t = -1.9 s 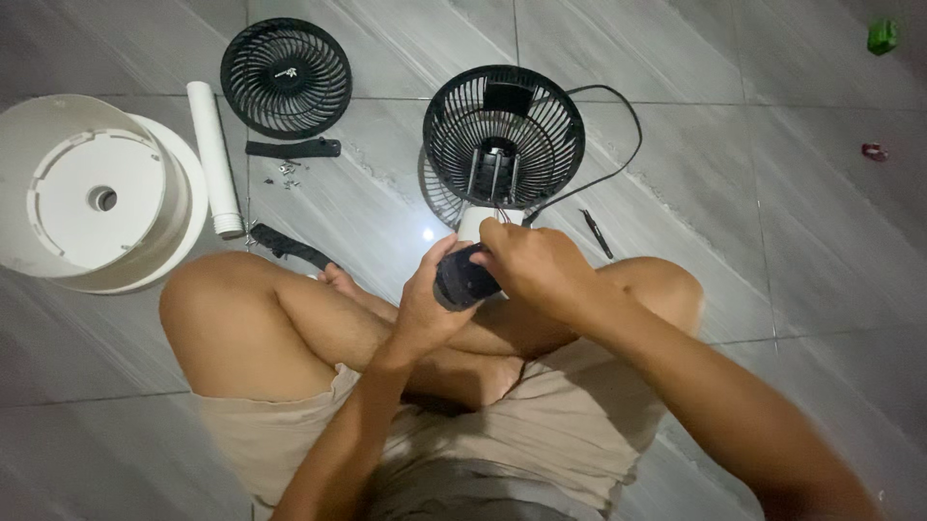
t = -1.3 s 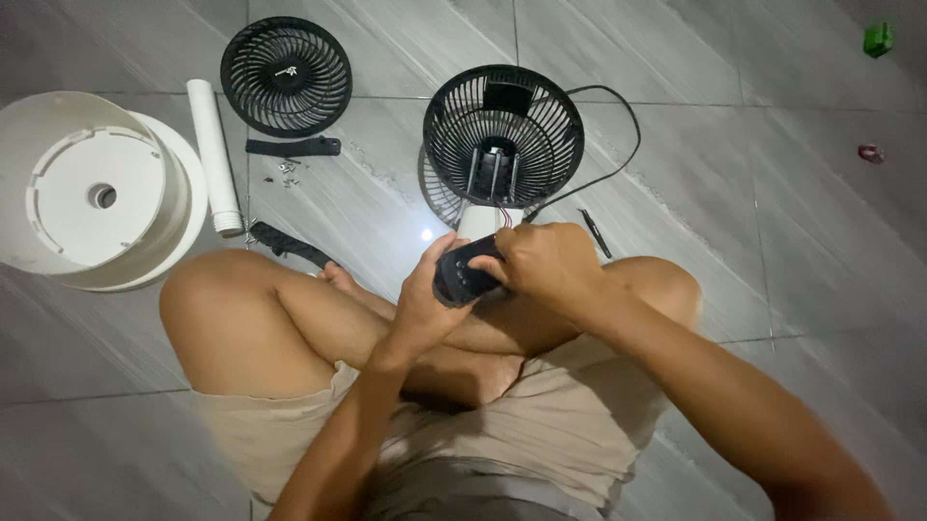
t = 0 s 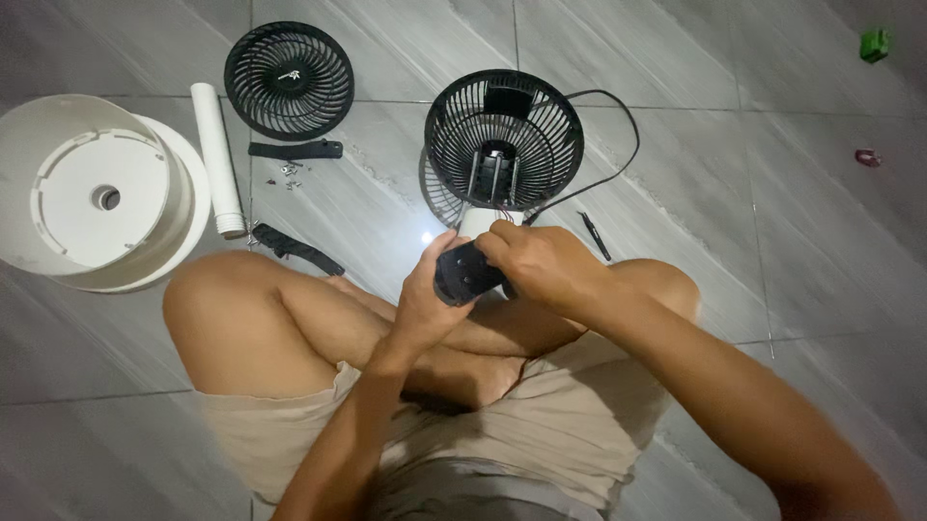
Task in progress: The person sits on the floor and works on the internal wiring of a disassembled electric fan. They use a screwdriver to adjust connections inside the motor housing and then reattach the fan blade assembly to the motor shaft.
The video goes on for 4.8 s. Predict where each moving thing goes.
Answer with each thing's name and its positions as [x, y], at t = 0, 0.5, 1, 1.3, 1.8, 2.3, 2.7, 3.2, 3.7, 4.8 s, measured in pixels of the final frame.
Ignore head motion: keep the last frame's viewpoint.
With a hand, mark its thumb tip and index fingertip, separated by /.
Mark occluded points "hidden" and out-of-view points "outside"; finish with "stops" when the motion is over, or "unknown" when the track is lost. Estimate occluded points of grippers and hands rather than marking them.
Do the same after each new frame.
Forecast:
right hand: [503, 272]/[494, 249] [489, 258]/[493, 242] [487, 263]/[508, 238] [486, 258]/[511, 244] [483, 256]/[504, 243] [480, 257]/[504, 243] [488, 256]/[493, 237] [495, 259]/[501, 239] [496, 253]/[496, 221] [490, 260]/[510, 247]

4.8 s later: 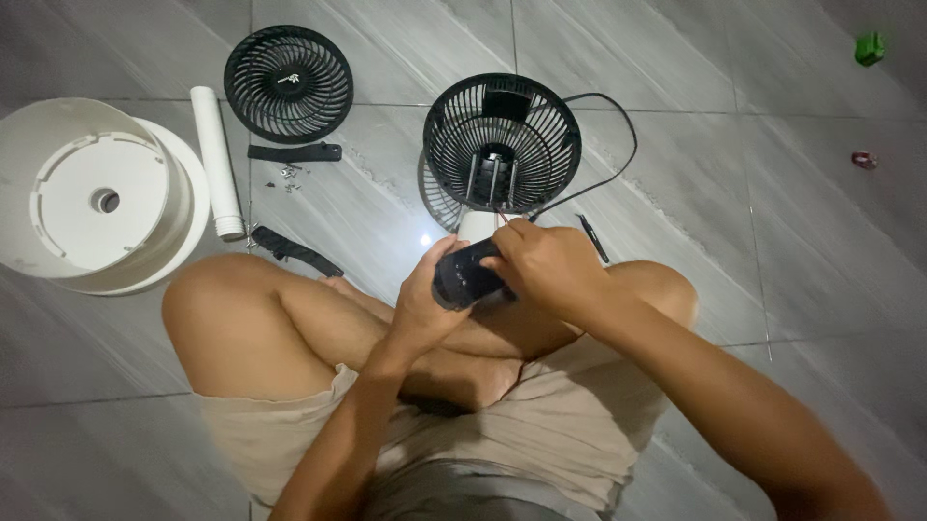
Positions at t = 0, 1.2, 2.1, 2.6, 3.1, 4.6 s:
right hand: [488, 263]/[508, 250] [476, 261]/[506, 248] [497, 266]/[493, 243] [484, 259]/[496, 242] [478, 263]/[499, 253] [525, 271]/[507, 261]

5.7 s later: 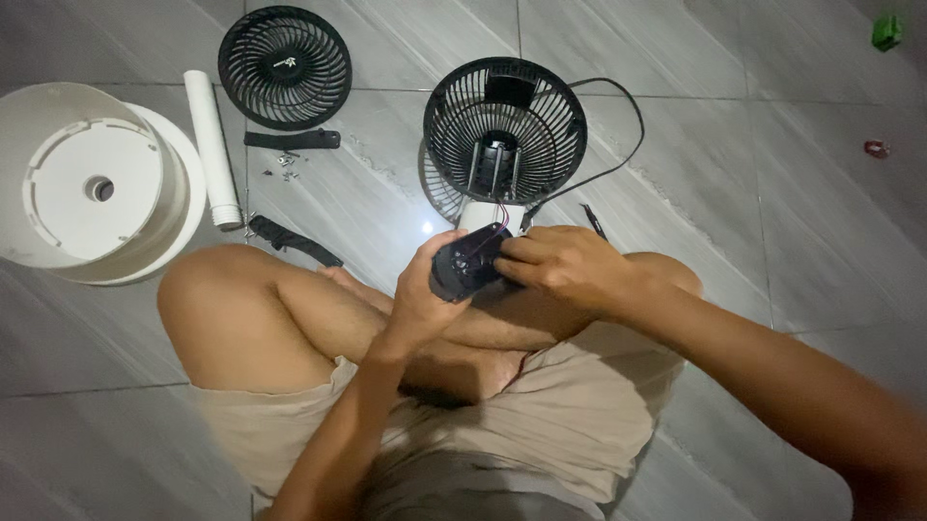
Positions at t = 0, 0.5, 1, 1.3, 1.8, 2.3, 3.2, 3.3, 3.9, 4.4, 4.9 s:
right hand: [528, 276]/[502, 260] [517, 289]/[491, 266] [498, 287]/[484, 275] [522, 265]/[499, 249] [515, 266]/[489, 248] [519, 266]/[493, 249] [516, 267]/[490, 250] [517, 265]/[489, 252] [513, 269]/[489, 262] stops

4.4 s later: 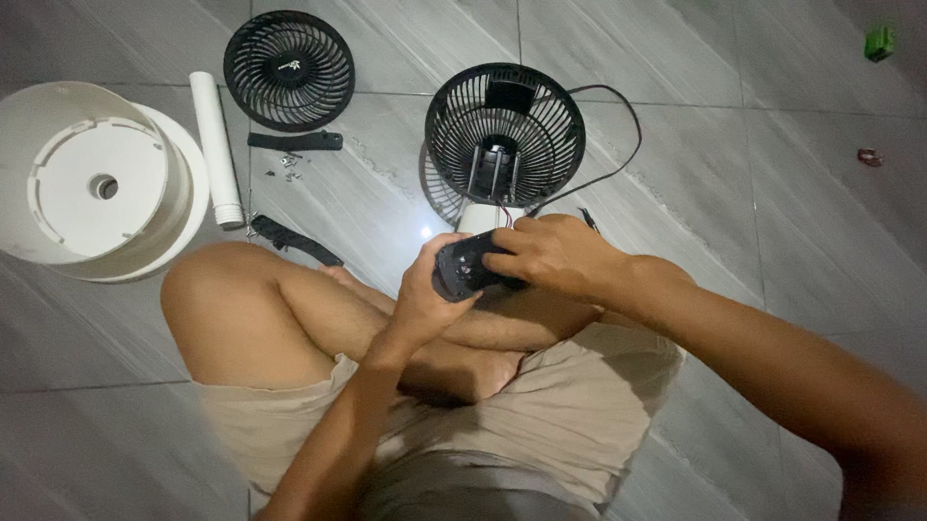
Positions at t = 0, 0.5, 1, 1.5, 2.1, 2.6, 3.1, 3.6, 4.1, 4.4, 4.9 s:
black fan motor housing: [466, 266] [466, 267] [463, 272] [467, 273] [470, 257] [449, 215] [451, 209] [453, 225] [464, 227] [492, 206] [505, 185]
black-handled screwdriver: hidden hidden hidden hidden [523, 224] [647, 222] [636, 251] stops
left hand: [483, 291]/[460, 235] [483, 290]/[458, 236] [484, 290]/[465, 237] [484, 291]/[468, 243] [476, 288]/[447, 221] [445, 208]/[423, 185] [445, 175]/[444, 191] [455, 192]/[456, 196] [422, 181]/[448, 175] [451, 213]/[469, 178] [463, 208]/[477, 176]
right hand: [516, 266]/[491, 260] [516, 269]/[490, 263] [505, 277]/[491, 270] [504, 267]/[508, 260] [538, 235]/[539, 224] [652, 229]/[649, 221] [636, 259]/[635, 250] [541, 257]/[540, 201] [467, 255]/[489, 191] [469, 229]/[530, 175] [463, 215]/[529, 167]

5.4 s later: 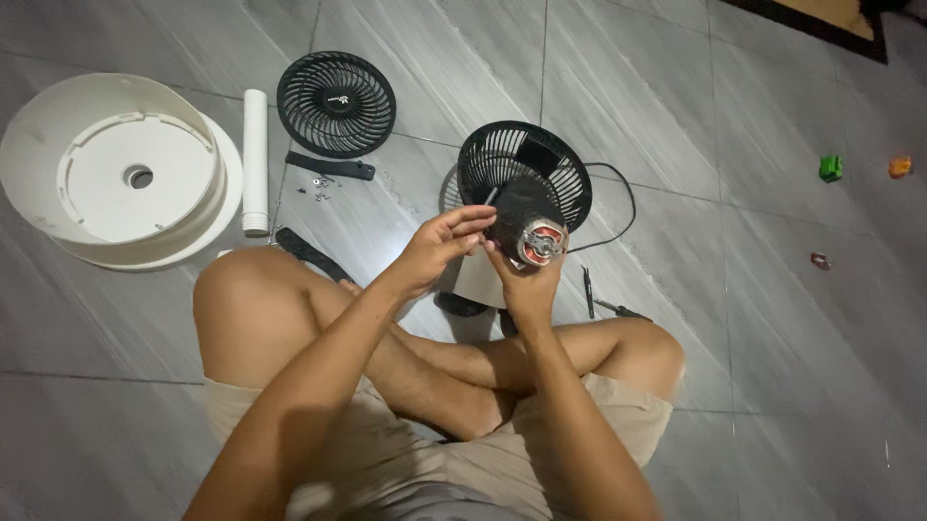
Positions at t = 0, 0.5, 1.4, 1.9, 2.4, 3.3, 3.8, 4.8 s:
black fan motor housing: [529, 224] [522, 225] [532, 214] [489, 230] [464, 229] [381, 234] [451, 234] [425, 242]
fan body with black rear grille and white neck: [523, 187] [523, 187] [523, 187] [523, 187] [523, 187] [490, 189] [467, 211] [418, 243]
left hand: [477, 239]/[492, 211] [492, 250]/[485, 202] [478, 235]/[470, 209] [448, 214]/[471, 199] [434, 197]/[460, 195] [385, 202]/[379, 185] [469, 230]/[441, 191] [441, 224]/[426, 233]
right hand: [489, 246]/[540, 222] [496, 250]/[507, 231] [499, 245]/[514, 231] [468, 256]/[525, 201] [504, 267]/[527, 219] [543, 229]/[570, 198] [530, 262]/[561, 217] [492, 264]/[499, 231]

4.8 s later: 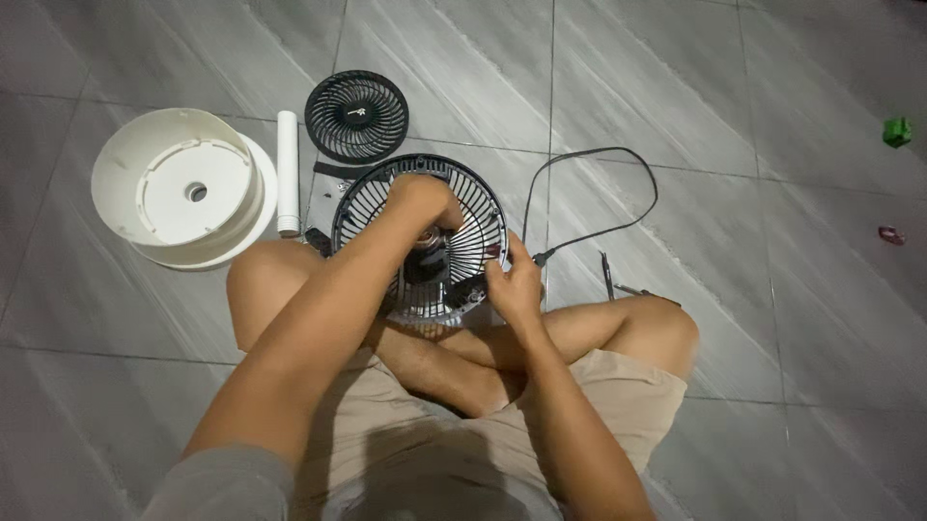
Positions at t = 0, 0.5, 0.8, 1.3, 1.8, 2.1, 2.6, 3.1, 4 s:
black fan motor housing: [427, 242] [431, 244] [434, 245] [431, 246] [428, 245] [427, 245] [429, 245] [451, 229] [496, 170]
fan body with black rear grille and white neck: [422, 243] [425, 242] [427, 238] [427, 239] [424, 239] [428, 239] [428, 239] [449, 232] [489, 179]
left hand: [440, 224]/[429, 234] [449, 229]/[432, 233] [450, 221]/[436, 228] [446, 225]/[432, 238] [444, 220]/[430, 226] [442, 222]/[426, 234] [448, 215]/[434, 217] [364, 152]/[358, 133] [442, 251]/[438, 246]
right hand: [493, 259]/[499, 227] [496, 257]/[503, 222] [496, 258]/[504, 222] [495, 257]/[504, 221] [492, 259]/[503, 222] [495, 257]/[505, 219] [498, 259]/[506, 226] [517, 259]/[527, 228] [551, 213]/[553, 186]

